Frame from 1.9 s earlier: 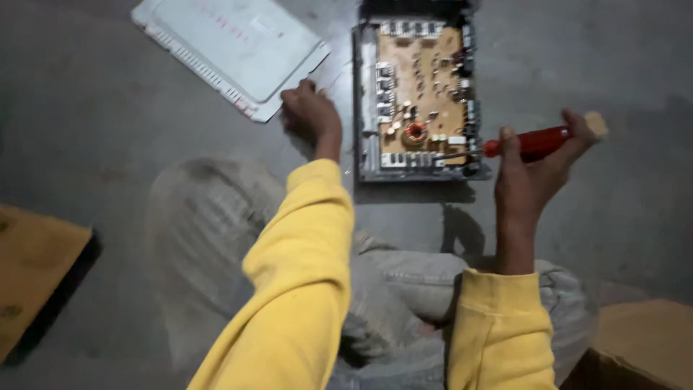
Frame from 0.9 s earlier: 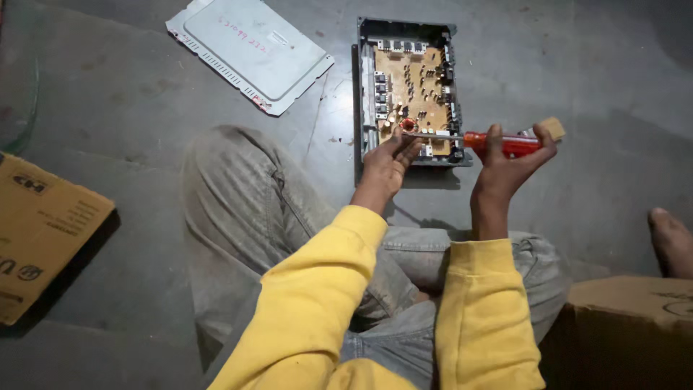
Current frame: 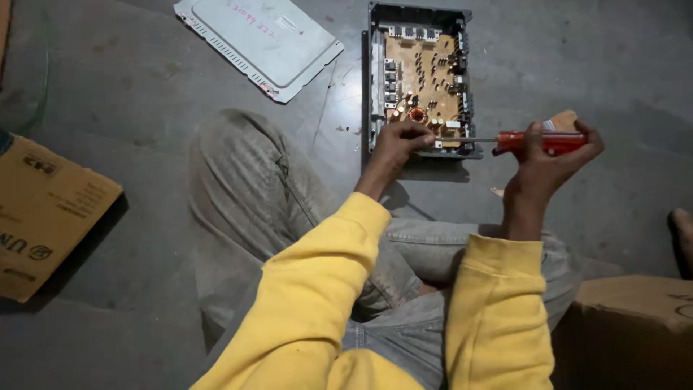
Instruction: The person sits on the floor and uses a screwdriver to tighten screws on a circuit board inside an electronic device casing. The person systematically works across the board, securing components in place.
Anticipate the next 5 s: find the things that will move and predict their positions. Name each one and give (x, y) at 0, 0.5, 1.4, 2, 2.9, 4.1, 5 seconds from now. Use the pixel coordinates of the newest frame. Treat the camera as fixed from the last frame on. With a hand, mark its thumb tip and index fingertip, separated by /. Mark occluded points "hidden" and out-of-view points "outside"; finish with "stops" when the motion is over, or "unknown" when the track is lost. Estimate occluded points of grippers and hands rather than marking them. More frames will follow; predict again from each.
red-handled screwdriver: (522, 142) (539, 110) (435, 87) (435, 87) (425, 82) stops
left hand: (431, 139)/(430, 134) (425, 121)/(430, 86) (385, 131)/(389, 109) (384, 131)/(388, 112) (401, 103)/(401, 87) (407, 108)/(409, 95) (411, 105)/(409, 95)
right hand: (531, 128)/(575, 123) (548, 95)/(606, 82) (419, 83)/(451, 57) (430, 93)/(446, 57) (407, 84)/(435, 40) (420, 91)/(432, 35) (418, 85)/(435, 42)

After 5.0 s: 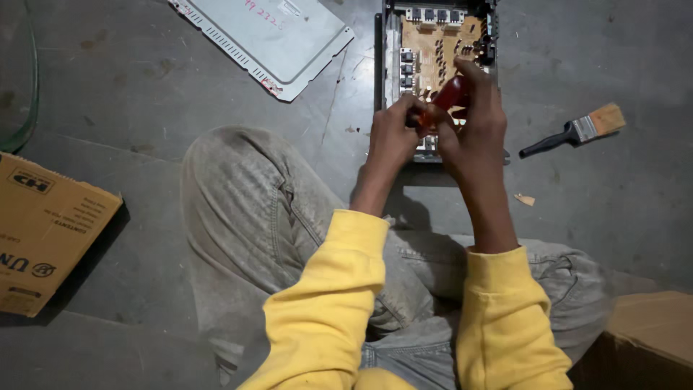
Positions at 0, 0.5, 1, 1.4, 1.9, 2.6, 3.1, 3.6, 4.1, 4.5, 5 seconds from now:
red-handled screwdriver: (443, 102) (444, 102) (439, 101) (436, 99) (441, 99) (436, 108) (432, 107) (427, 109) (428, 111) (429, 106) (422, 106)
left hand: (426, 120)/(424, 108) (422, 123)/(425, 108) (421, 121)/(424, 107) (421, 120)/(425, 110) (413, 121)/(420, 108) (407, 118)/(414, 121) (407, 118)/(413, 115) (408, 119)/(415, 119) (409, 113)/(420, 120) (424, 111)/(429, 112) (413, 105)/(428, 109)
right hand: (436, 105)/(457, 61) (432, 103)/(459, 61) (429, 103)/(457, 55) (428, 105)/(453, 59) (429, 98)/(461, 56) (421, 98)/(456, 60) (419, 101)/(449, 65) (416, 108)/(437, 67) (416, 114)/(435, 73) (416, 107)/(436, 68) (409, 105)/(428, 68)

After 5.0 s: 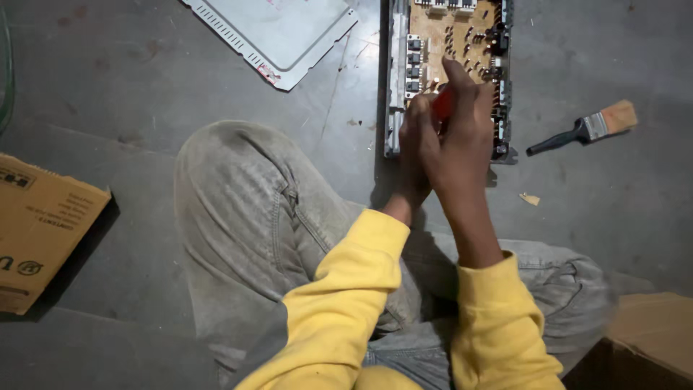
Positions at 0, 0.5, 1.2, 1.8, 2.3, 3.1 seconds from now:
red-handled screwdriver: (441, 106) (446, 112) (462, 102) (464, 108) (458, 114) (448, 112)
left hand: (427, 102)/(441, 107) (450, 119)/(433, 93) (463, 106)/(457, 95) (460, 111)/(453, 103) (453, 106)/(455, 106) (435, 115)/(450, 114)
right hand: (425, 104)/(452, 66) (428, 100)/(461, 68) (452, 102)/(464, 71) (451, 110)/(473, 68) (441, 117)/(469, 71) (436, 121)/(454, 78)

